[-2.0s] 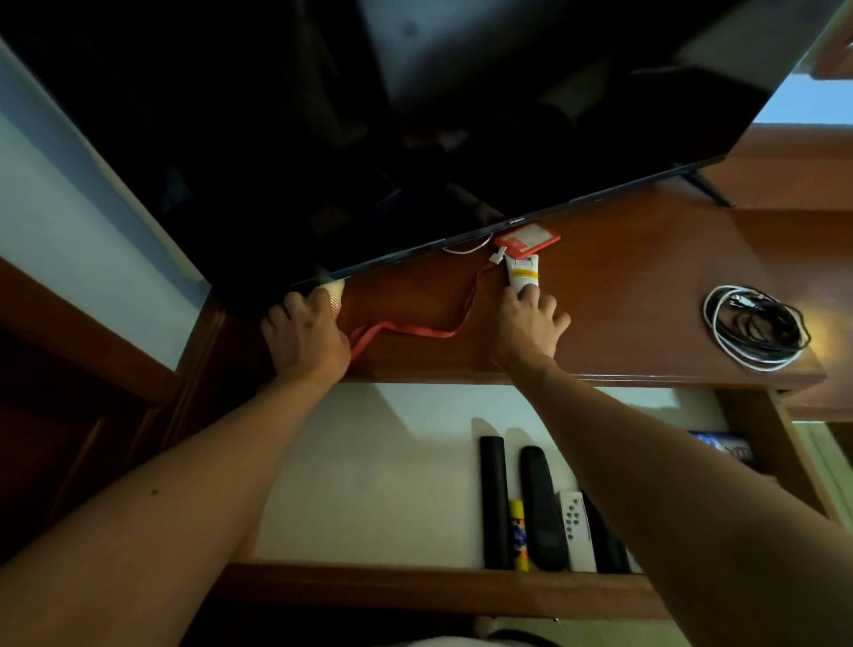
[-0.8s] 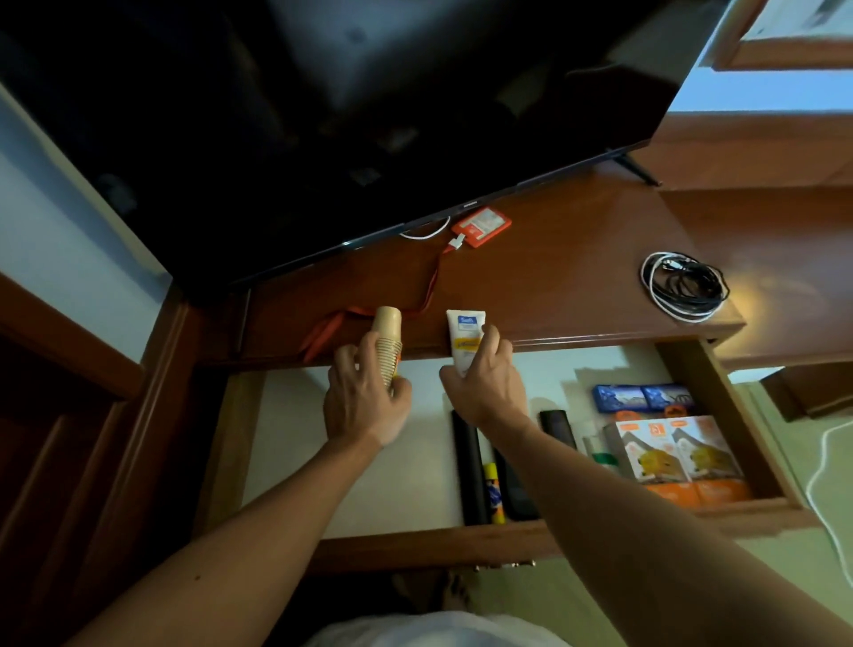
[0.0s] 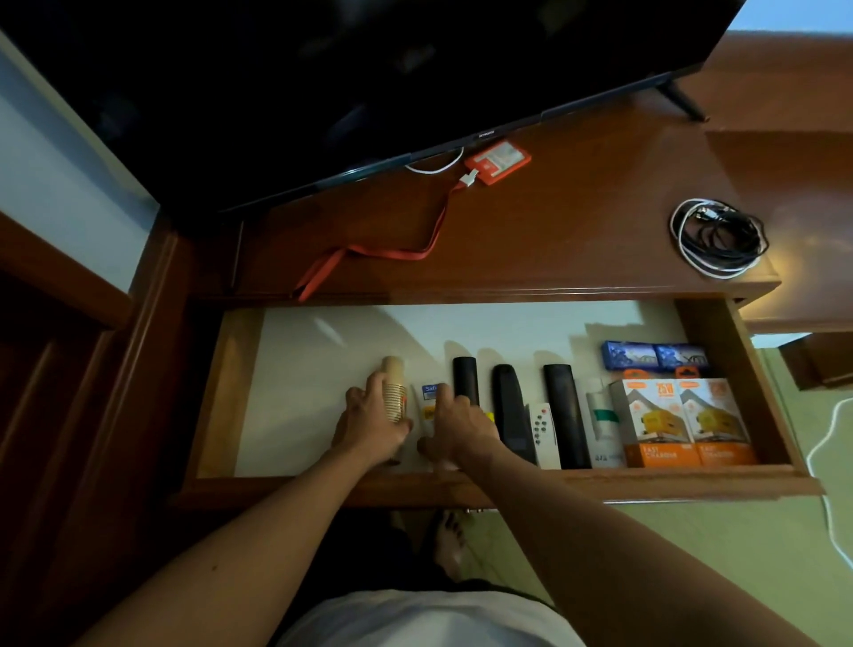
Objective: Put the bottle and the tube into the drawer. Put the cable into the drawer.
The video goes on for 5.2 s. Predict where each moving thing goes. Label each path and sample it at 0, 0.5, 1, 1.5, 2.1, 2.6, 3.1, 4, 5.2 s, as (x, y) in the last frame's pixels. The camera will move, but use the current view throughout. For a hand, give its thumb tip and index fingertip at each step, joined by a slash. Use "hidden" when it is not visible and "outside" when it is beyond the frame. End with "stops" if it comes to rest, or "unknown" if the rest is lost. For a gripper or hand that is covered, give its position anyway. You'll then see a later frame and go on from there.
stack of beige paper cups: (395, 400) (394, 418) (411, 423) (413, 422) (410, 422) (418, 434) stops
white and yellow tube: (433, 414) (440, 437) (442, 427) (441, 429) (442, 434) (443, 424) stops
coiled black and white cables: (718, 237) (718, 237) (718, 237) (718, 237) (718, 237) (718, 237) (722, 232) (662, 254) (558, 341)
left hand: (414, 420)/(385, 374) (405, 395)/(384, 352) (421, 399)/(409, 354) (421, 397)/(407, 351) (424, 400)/(417, 367) (488, 319)/(494, 292) (579, 264)/(552, 219) (565, 264)/(538, 225) (544, 268)/(526, 233)
right hand: (419, 442)/(442, 392) (421, 407)/(427, 378) (425, 409)/(436, 380) (425, 408)/(434, 375) (434, 409)/(436, 383) (536, 332)/(532, 315) (741, 249)/(750, 248) (712, 248)/(733, 242) (603, 333)/(593, 335)

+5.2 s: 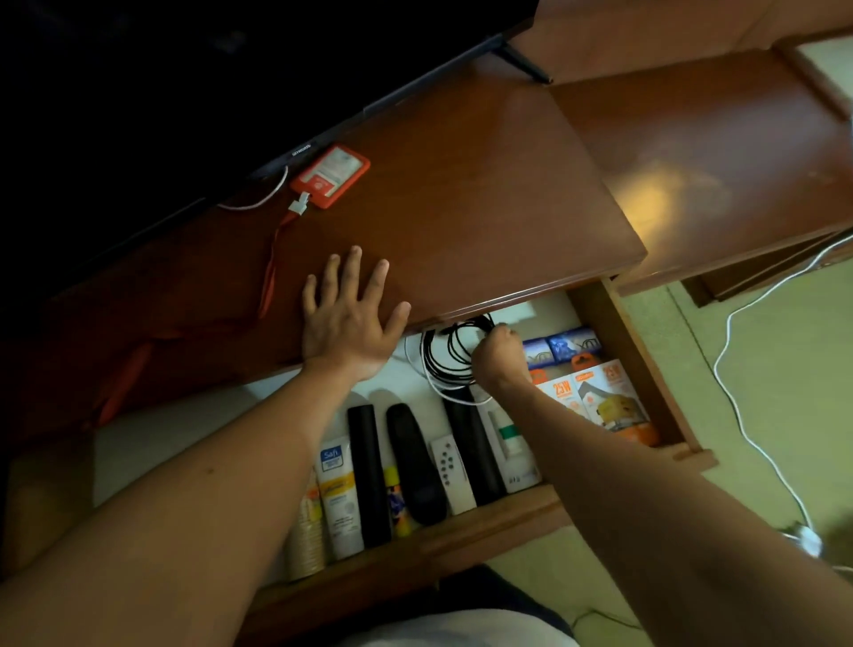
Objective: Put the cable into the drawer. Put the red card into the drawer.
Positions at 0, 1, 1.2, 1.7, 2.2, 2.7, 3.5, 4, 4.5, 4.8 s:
coiled black and white cables: (453, 358) (420, 340) (419, 347) (424, 353) (422, 352) (437, 358) stops
red card holder with lanyard: (331, 175) (331, 175) (331, 175) (331, 175) (331, 175) (331, 175) (362, 210) (404, 263) (349, 316) (310, 288)
left hand: (403, 300)/(379, 259) (403, 301)/(379, 260) (404, 302)/(379, 259) (404, 303)/(379, 262) (404, 301)/(379, 257) (356, 286)/(320, 251) (360, 289)/(325, 254) (358, 303)/(326, 266) (301, 327)/(304, 295) (288, 340)/(305, 349)
right hand: (491, 346)/(484, 346) (393, 337)/(423, 310) (394, 352)/(411, 322) (414, 374)/(431, 316) (440, 361)/(435, 340) (380, 248)/(372, 222) (375, 229)/(364, 185) (408, 297)/(436, 241) (365, 348)/(347, 325) (319, 321)/(316, 286)

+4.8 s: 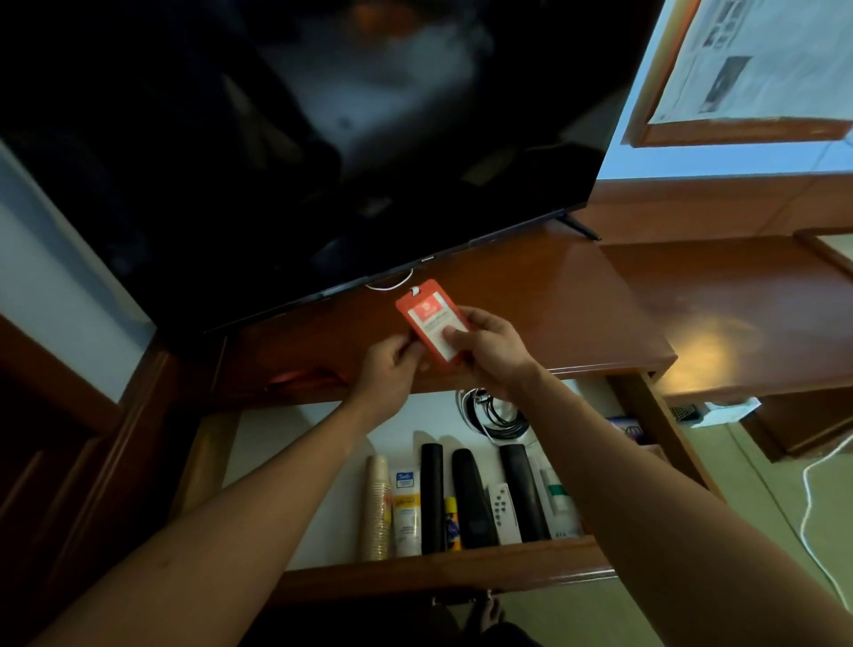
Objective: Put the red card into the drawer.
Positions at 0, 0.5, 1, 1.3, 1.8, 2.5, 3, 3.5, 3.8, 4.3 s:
red card holder with lanyard: (436, 321) (434, 385) (440, 323) (449, 362) (444, 333) (444, 380) (432, 383) (450, 401) (445, 388) (458, 442)
left hand: (423, 343)/(431, 350) (416, 347)/(417, 347) (421, 354)/(431, 362) (436, 369)/(441, 376) (419, 358)/(428, 360) (435, 380)/(430, 374) (416, 377)/(422, 366) (431, 397)/(437, 389) (421, 401)/(430, 380) (389, 356)/(371, 325)
right hand: (444, 333)/(443, 317) (457, 364)/(435, 364) (460, 318)/(467, 311) (465, 344)/(452, 340) (464, 332)/(460, 325) (457, 365)/(452, 356) (470, 338)/(445, 376) (445, 386)/(439, 394) (452, 372)/(458, 372) (458, 418)/(454, 416)

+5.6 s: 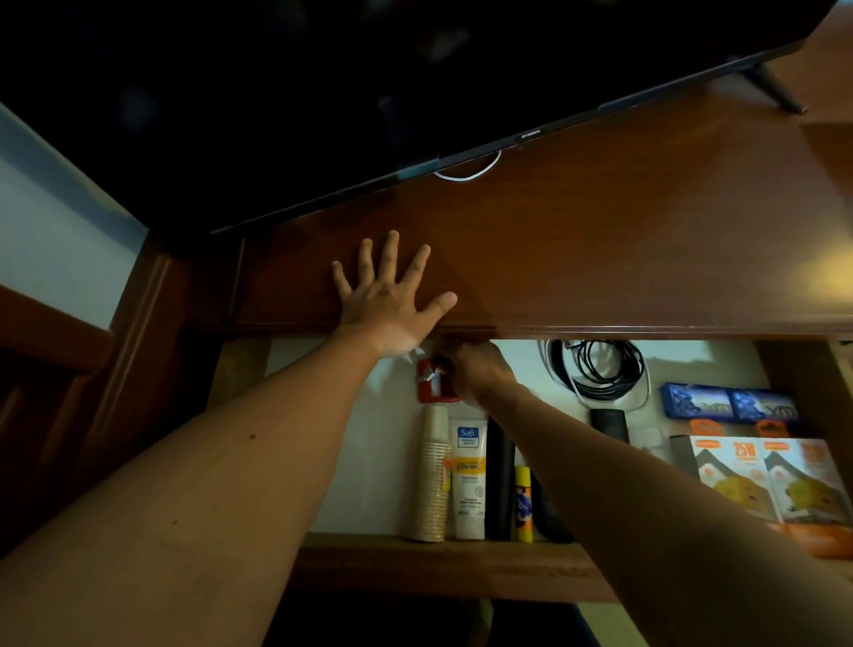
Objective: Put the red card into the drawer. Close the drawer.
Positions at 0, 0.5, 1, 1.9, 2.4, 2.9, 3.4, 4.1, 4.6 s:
red card holder with lanyard: (440, 380) (439, 385) (460, 390) (460, 390) (460, 390) (460, 390) hidden hidden hidden
wooden drawer: (520, 454) (520, 454) (520, 454) (523, 457) (522, 450) (514, 415) (516, 384) (511, 366) (510, 362)
left hand: (452, 293)/(423, 243) (453, 293)/(424, 244) (451, 298)/(424, 249) (477, 626)/(451, 534) (461, 591)/(442, 511) (469, 506)/(432, 428) (473, 429)/(437, 342) (473, 393)/(457, 272) (477, 371)/(459, 273)
right hand: (437, 366)/(433, 354) (439, 368)/(439, 368) (474, 374)/(480, 353) (658, 621)/(650, 535) (653, 610)/(670, 532) (628, 513)/(666, 438) (614, 437)/(669, 341) (616, 399)/(653, 272) (608, 373)/(651, 270)

